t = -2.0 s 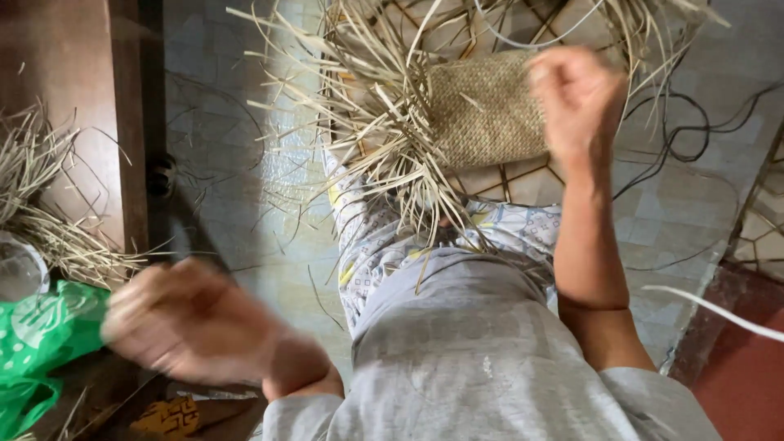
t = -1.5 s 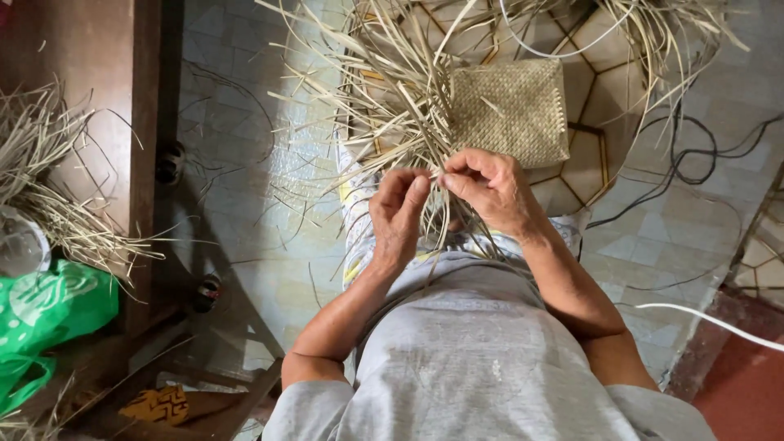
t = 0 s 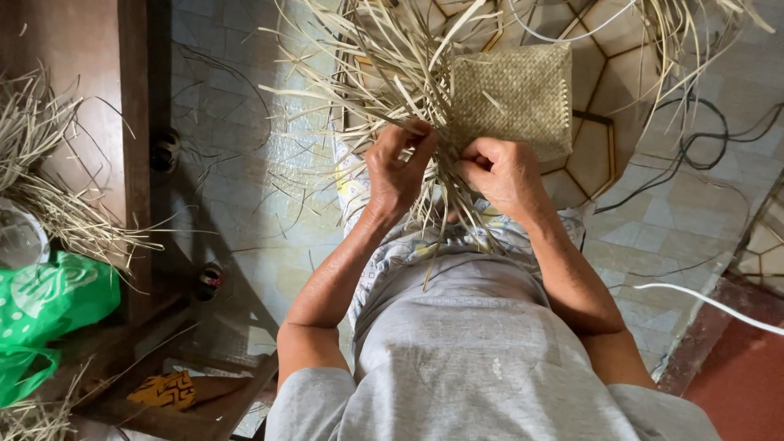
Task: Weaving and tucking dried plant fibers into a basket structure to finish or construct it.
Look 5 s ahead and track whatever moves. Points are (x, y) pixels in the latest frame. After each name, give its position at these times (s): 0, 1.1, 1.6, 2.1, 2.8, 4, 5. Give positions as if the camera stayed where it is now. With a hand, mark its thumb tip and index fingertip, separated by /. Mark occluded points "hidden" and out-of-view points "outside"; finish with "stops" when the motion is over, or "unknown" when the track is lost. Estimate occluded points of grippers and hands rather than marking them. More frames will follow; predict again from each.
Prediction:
left hand: (432, 136)/(428, 128) (438, 171)/(434, 152) (445, 165)/(442, 152) (432, 122)/(427, 116) (441, 128)/(433, 123) (447, 133)/(438, 124) (446, 137)/(438, 133)
right hand: (459, 168)/(461, 162) (458, 151)/(440, 135) (465, 155)/(448, 141) (453, 160)/(451, 138) (464, 163)/(471, 158) stops

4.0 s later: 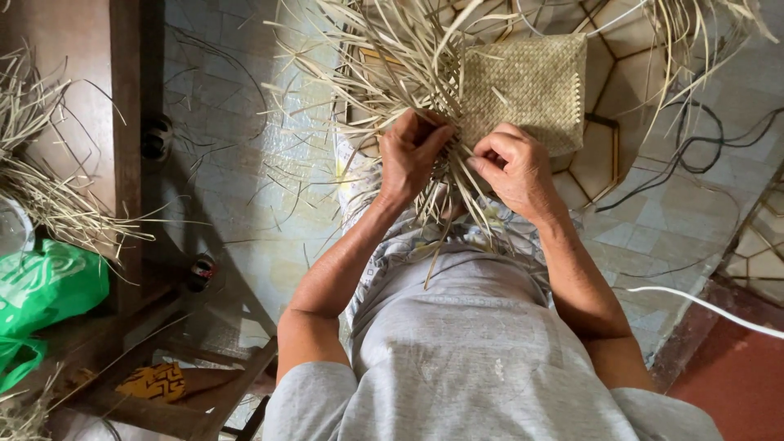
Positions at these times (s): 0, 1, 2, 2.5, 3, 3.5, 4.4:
left hand: (455, 130)/(445, 121) (455, 134)/(445, 130) (454, 137)/(448, 132) (457, 142)/(452, 131) (459, 142)/(454, 129) (455, 147)/(445, 124) (461, 149)/(458, 153)
right hand: (471, 163)/(475, 158) (470, 161)/(474, 156) (471, 158)/(476, 153) (472, 157)/(476, 151) (471, 157)/(476, 151) (474, 153)/(477, 148) (465, 143)/(461, 142)

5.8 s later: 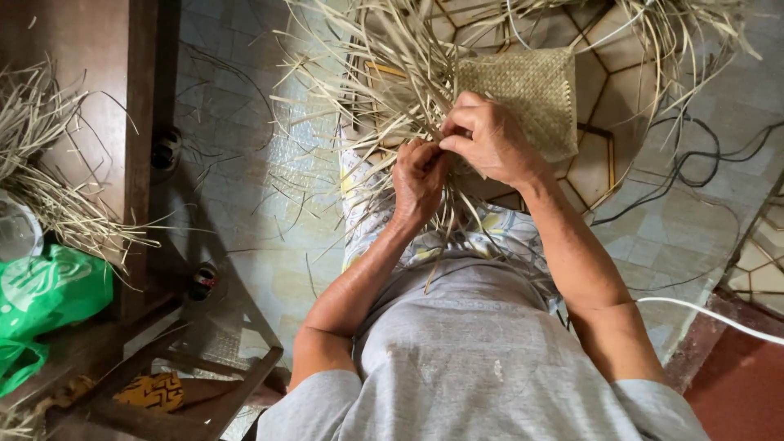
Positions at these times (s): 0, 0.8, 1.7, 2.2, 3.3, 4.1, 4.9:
partly woven straw basket with loose fiber ends: (496, 104) (490, 105) (478, 115) (479, 112) (495, 112) (512, 121) (513, 116)
left hand: (453, 153)/(449, 156) (452, 151)/(445, 163) (444, 156)/(442, 160) (438, 145)/(436, 150) (456, 145)/(450, 150) (477, 134)/(464, 136) (472, 142)/(460, 121)
right hand: (443, 146)/(444, 138) (478, 155)/(469, 150) (441, 135)/(447, 133) (432, 133)/(434, 131) (543, 86)/(543, 85) (594, 121)/(536, 128) (479, 159)/(477, 136)

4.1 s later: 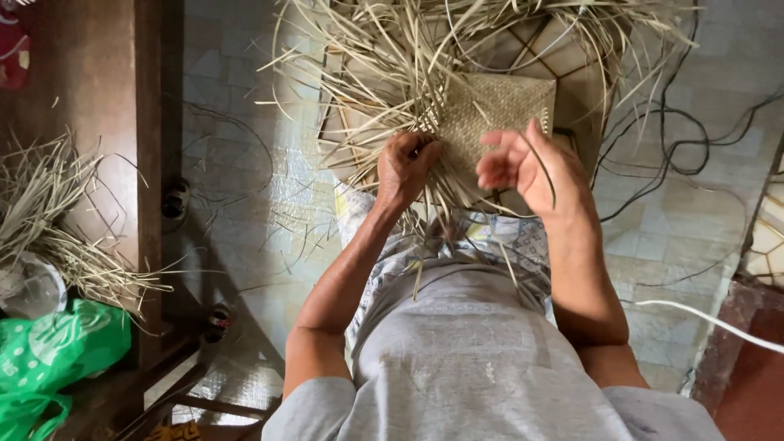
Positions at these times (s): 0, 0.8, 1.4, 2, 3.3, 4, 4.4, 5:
partly woven straw basket with loose fiber ends: (475, 129) (475, 124) (470, 113) (473, 114) (469, 116) (474, 118) (470, 122) (469, 122)
left hand: (444, 145)/(434, 149) (442, 153)/(429, 134) (440, 147)/(429, 146) (434, 142)/(427, 151) (425, 170)/(423, 169) (427, 171)/(431, 166) stops
right hand: (539, 119)/(492, 133) (449, 167)/(443, 146) (438, 150)/(426, 139) (432, 222)/(432, 221) (446, 161)/(443, 145) (421, 159)/(428, 154) (415, 156)/(426, 154) (447, 160)/(437, 171)

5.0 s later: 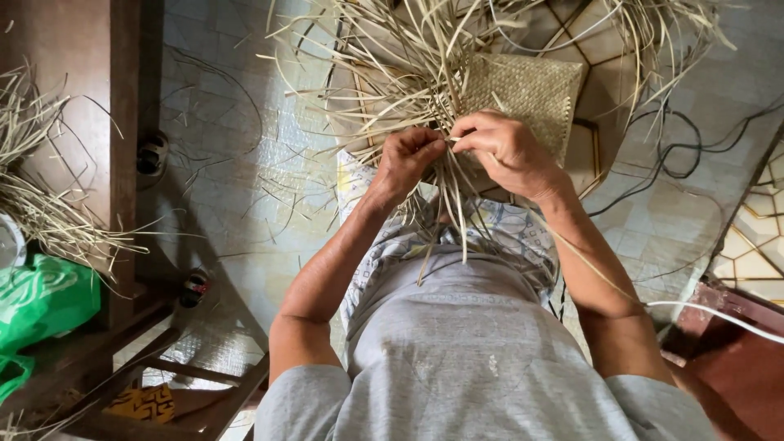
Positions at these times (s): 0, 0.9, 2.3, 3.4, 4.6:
right hand: (469, 144)/(458, 155) (452, 142)/(450, 142) (449, 154)/(446, 149) (457, 146)/(453, 145) (442, 139)/(444, 132)

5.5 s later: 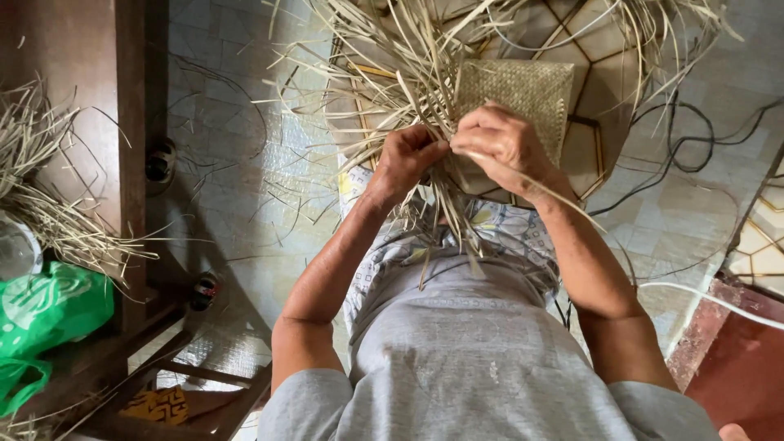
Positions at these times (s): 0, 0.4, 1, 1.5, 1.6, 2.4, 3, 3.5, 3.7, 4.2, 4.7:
left hand: (450, 149)/(444, 154) (443, 153)/(441, 159) (447, 146)/(438, 159) (442, 145)/(438, 151) (447, 147)/(446, 144) (443, 137)/(430, 138) (434, 126)/(432, 136) (418, 167)/(415, 178) (452, 225)/(446, 229) (412, 155)/(410, 148) (352, 196)/(352, 193)
right hand: (457, 145)/(453, 145) (433, 114)/(441, 117) (440, 130)/(446, 121) (433, 147)/(419, 108) (490, 48)/outside (444, 143)/(435, 125) (486, 228)/(481, 212) (460, 142)/(457, 149) (454, 143)/(455, 146) (448, 153)/(451, 155) (445, 151)/(449, 155)

